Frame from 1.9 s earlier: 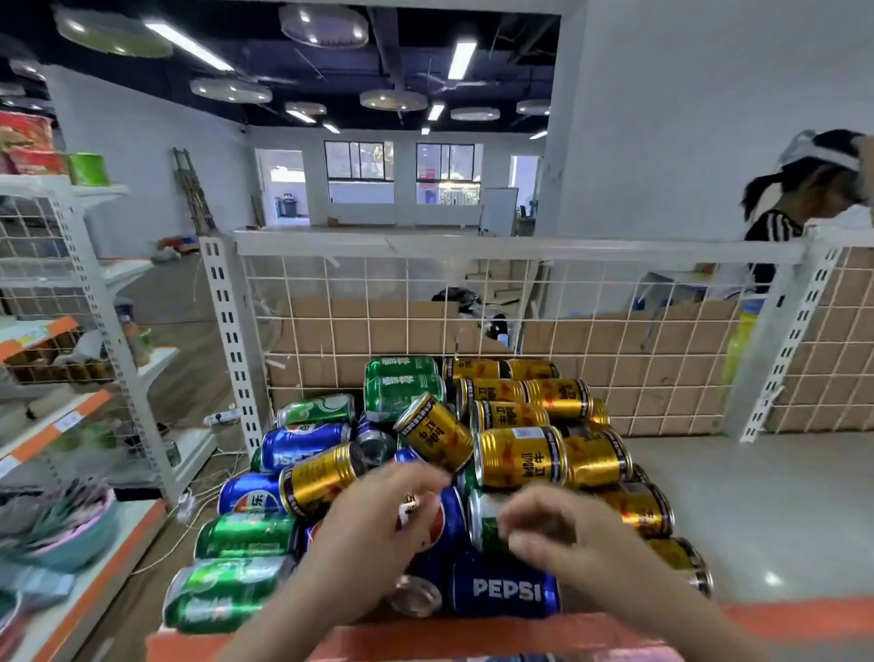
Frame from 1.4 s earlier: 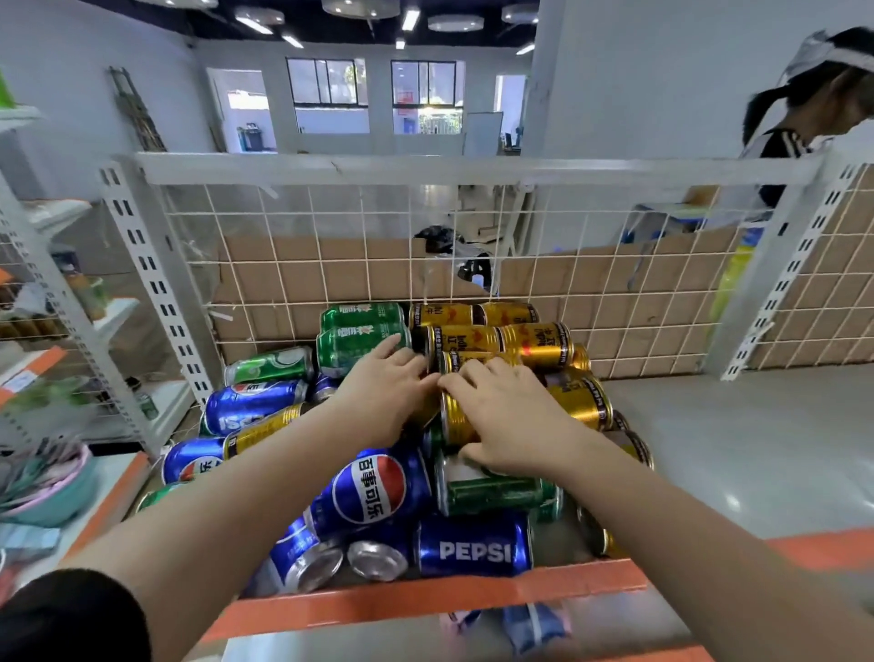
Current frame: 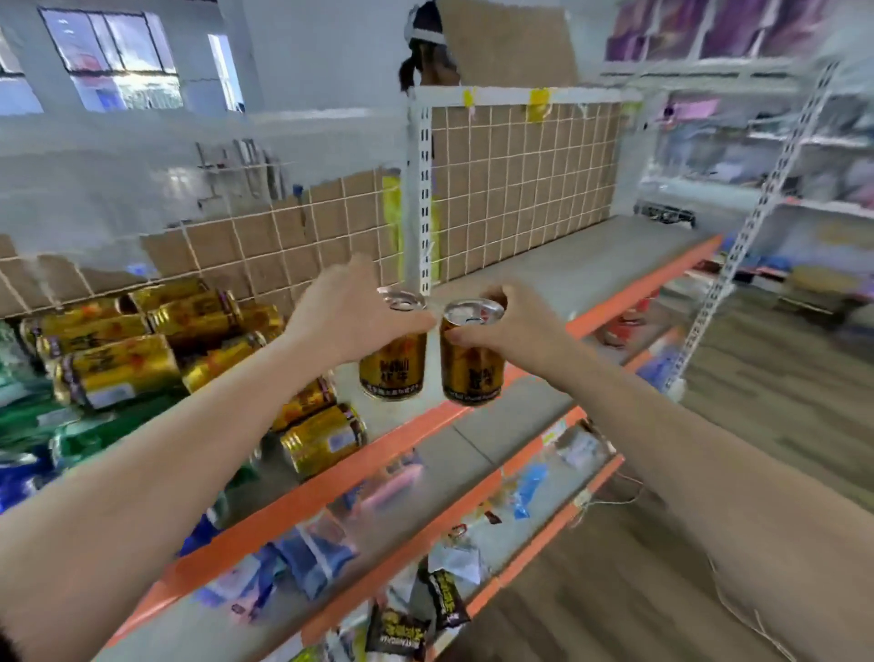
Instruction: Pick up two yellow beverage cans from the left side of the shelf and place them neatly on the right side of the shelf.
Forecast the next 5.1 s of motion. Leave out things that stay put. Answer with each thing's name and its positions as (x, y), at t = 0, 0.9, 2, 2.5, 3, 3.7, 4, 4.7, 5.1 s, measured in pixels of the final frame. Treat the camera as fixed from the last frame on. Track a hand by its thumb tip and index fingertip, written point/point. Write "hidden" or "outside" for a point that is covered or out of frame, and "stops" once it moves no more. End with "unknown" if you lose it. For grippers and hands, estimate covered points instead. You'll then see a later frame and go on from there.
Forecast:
yellow beverage can: (393, 352) (679, 264) (646, 208) (622, 206) (616, 204) stops
yellow beverage can: (472, 352) (725, 271) (657, 210) (630, 206) stops
left hand: (442, 312)/(375, 283) (705, 252)/(670, 243) (651, 196)/(629, 194) (625, 189)/(605, 192) (620, 207)/(608, 198) (619, 215)/(600, 212) (625, 260)/(608, 256) (734, 438)/(727, 435) (600, 501)/(582, 523)
right hand: (445, 332)/(472, 317) (711, 260)/(715, 249) (652, 206)/(647, 198) (625, 201)/(622, 192) (629, 203)/(626, 194) (638, 214)/(636, 196) (634, 237)/(619, 225) (628, 349)/(604, 337) (523, 388)/(499, 380)

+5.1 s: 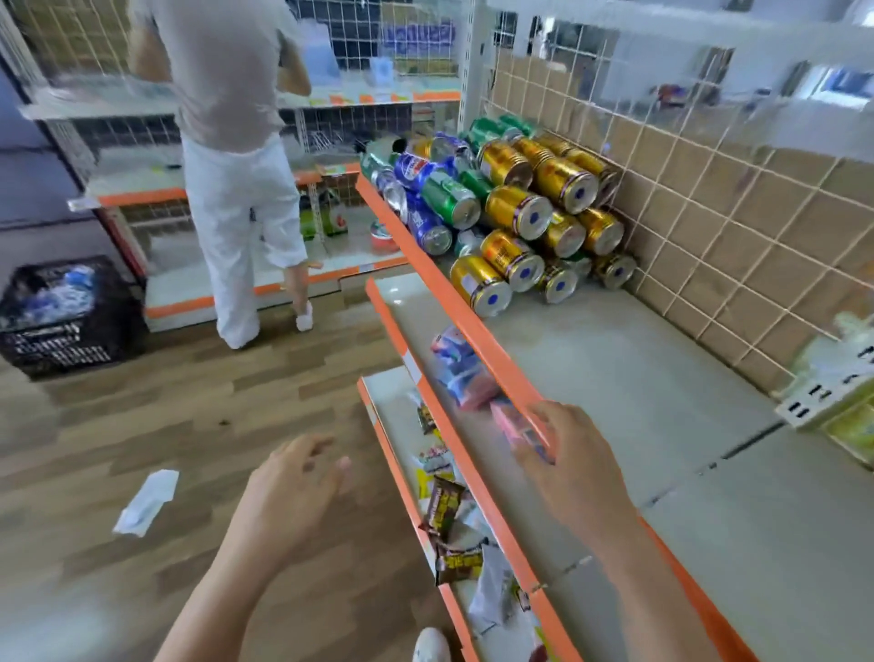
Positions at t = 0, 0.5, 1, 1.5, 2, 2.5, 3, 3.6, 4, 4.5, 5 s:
yellow beverage can: (505, 164) (505, 164) (505, 164) (511, 173) (518, 169) (550, 253) (619, 561) outside hidden hidden hidden
yellow beverage can: (518, 212) (518, 212) (518, 212) (512, 206) (526, 195) (523, 252) (596, 659) hidden hidden hidden hidden
left hand: (345, 457)/(338, 435) (401, 282)/(400, 271) (464, 162)/(468, 156) (492, 181)/(527, 149) (504, 179)/(522, 142) (519, 260)/(566, 228) (663, 576)/(689, 550) unknown
right hand: (511, 437)/(520, 405) (500, 289)/(512, 268) (515, 227)/(545, 211) (489, 208)/(520, 173) (498, 206)/(543, 164) (495, 241)/(563, 239) (604, 593)/outside unknown

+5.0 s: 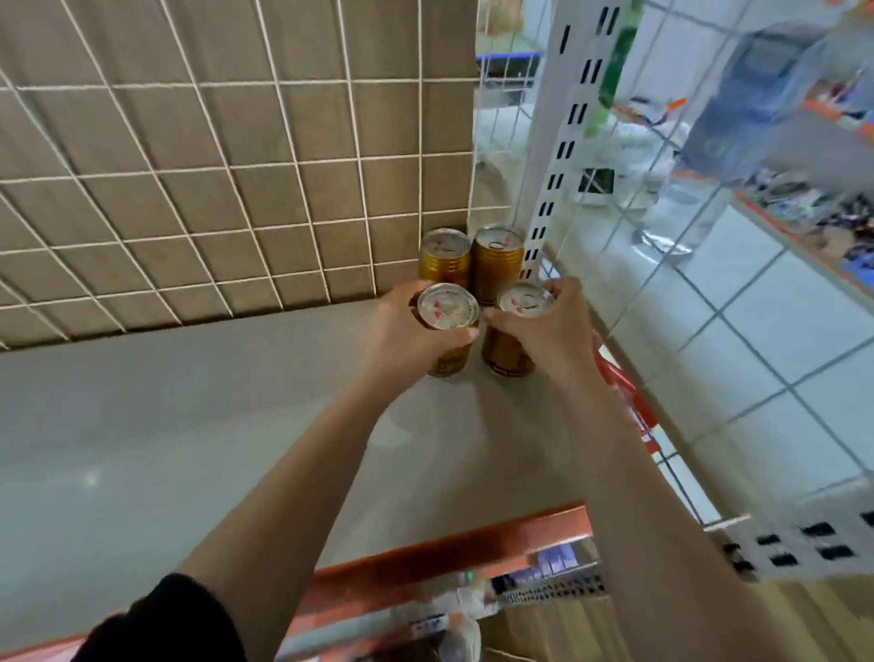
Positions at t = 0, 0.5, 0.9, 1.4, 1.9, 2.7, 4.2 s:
yellow beverage can: (447, 328) (451, 305) stops
yellow beverage can: (516, 329) (510, 307) stops
left hand: (481, 333)/(457, 300) (479, 298)/(437, 269) (480, 304)/(427, 263) (273, 383)/(242, 359) outside unknown
right hand: (482, 307)/(544, 271) (497, 298)/(527, 258) (485, 293)/(528, 259) (436, 391)/(479, 317) outside outside outside

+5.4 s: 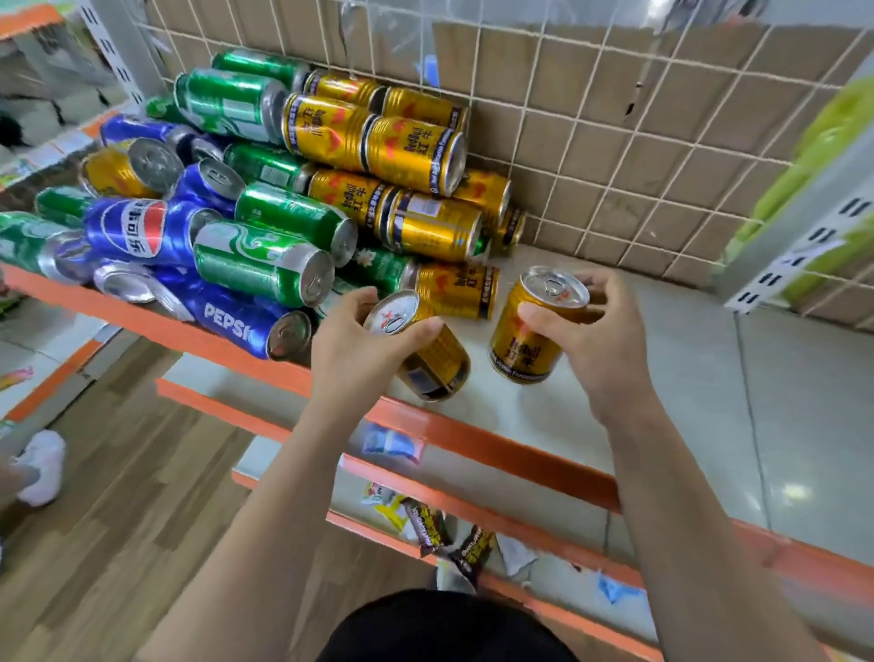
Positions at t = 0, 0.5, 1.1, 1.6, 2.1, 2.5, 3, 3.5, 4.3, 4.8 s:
yellow beverage can: (421, 347) (615, 452) outside outside outside outside outside outside outside outside
yellow beverage can: (537, 325) (769, 489) outside outside outside outside outside outside outside outside
left hand: (442, 319)/(380, 281) (702, 443)/(621, 364) outside outside outside outside outside outside outside outside
right hand: (516, 306)/(562, 276) (754, 467)/(841, 452) outside outside outside outside outside outside outside outside

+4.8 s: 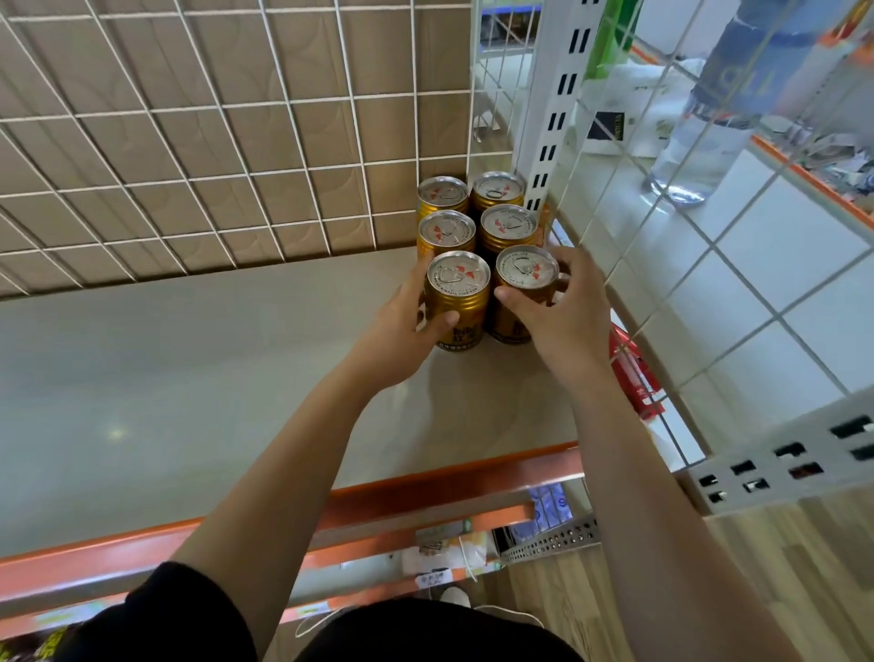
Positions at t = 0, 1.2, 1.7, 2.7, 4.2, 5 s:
left hand: (462, 312)/(440, 252) outside outside unknown
right hand: (494, 284)/(548, 246) outside outside outside outside outside

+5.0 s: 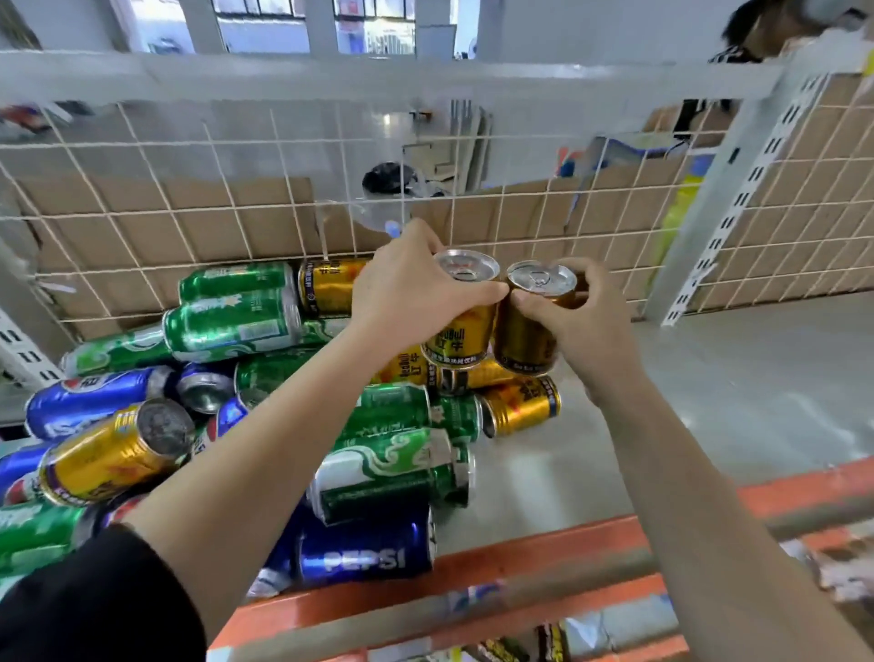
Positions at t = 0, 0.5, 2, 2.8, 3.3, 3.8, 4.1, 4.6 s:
yellow beverage can: (462, 308) (821, 428) outside outside outside outside outside outside
yellow beverage can: (533, 318) outside outside outside outside outside outside outside
left hand: (510, 278)/(444, 250) (855, 390)/(748, 352) outside outside outside outside outside outside
right hand: (507, 294)/(544, 266) (844, 434)/(865, 408) outside outside outside outside outside outside

